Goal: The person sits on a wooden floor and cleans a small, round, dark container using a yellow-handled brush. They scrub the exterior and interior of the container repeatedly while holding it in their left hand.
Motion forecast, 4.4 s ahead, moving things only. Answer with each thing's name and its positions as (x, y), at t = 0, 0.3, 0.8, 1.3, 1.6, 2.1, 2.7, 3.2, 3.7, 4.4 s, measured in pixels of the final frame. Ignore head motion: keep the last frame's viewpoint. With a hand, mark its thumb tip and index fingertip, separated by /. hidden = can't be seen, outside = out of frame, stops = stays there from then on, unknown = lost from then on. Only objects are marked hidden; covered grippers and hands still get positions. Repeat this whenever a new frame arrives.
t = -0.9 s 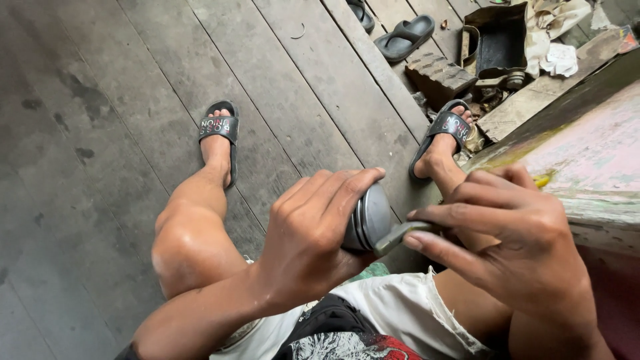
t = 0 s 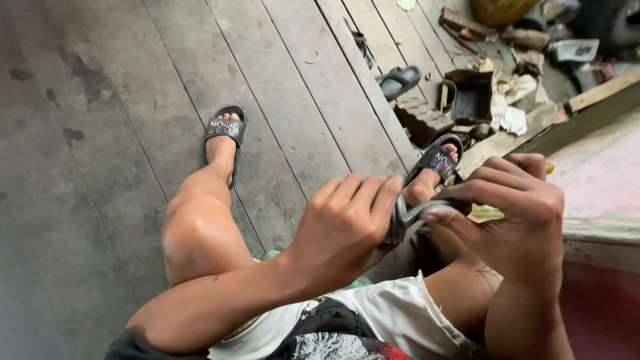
dark gray grooved metal cylinder (piston): (395, 220) (406, 206) (400, 195) (394, 194) (377, 205) (381, 219) (391, 223) (395, 228) stops
yellow-handled brush: (475, 195) (463, 191) (485, 189) (458, 194) (466, 198) (475, 207) (459, 227) (463, 231) (468, 227) (470, 230)
left hand: (396, 223)/(396, 175) (416, 202)/(398, 174) (403, 213)/(401, 150) (408, 217)/(394, 153) (383, 227)/(382, 162) (376, 245)/(389, 175) (387, 238)/(398, 171) (387, 221)/(398, 175) (386, 212)/(397, 173) (385, 214)/(399, 174)
right hand: (416, 214)/(439, 205) (412, 216)/(436, 207) (414, 226)/(449, 199) (395, 229)/(435, 206) (404, 223)/(445, 206) (407, 238)/(443, 220) (390, 273)/(426, 244) (385, 266)/(424, 256) (397, 263)/(435, 248) (399, 258)/(437, 252)

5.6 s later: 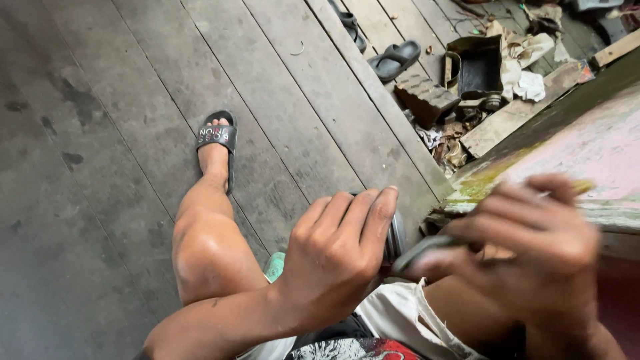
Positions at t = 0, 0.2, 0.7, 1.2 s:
yellow-handled brush: (487, 225) (472, 233) (486, 218) (497, 210)
left hand: (380, 231)/(388, 184) (383, 255)/(392, 190) (395, 267)/(401, 185) (392, 255)/(409, 181)
right hand: (416, 253)/(450, 242) (403, 276)/(440, 256) (422, 248)/(451, 230) (424, 244)/(459, 232)

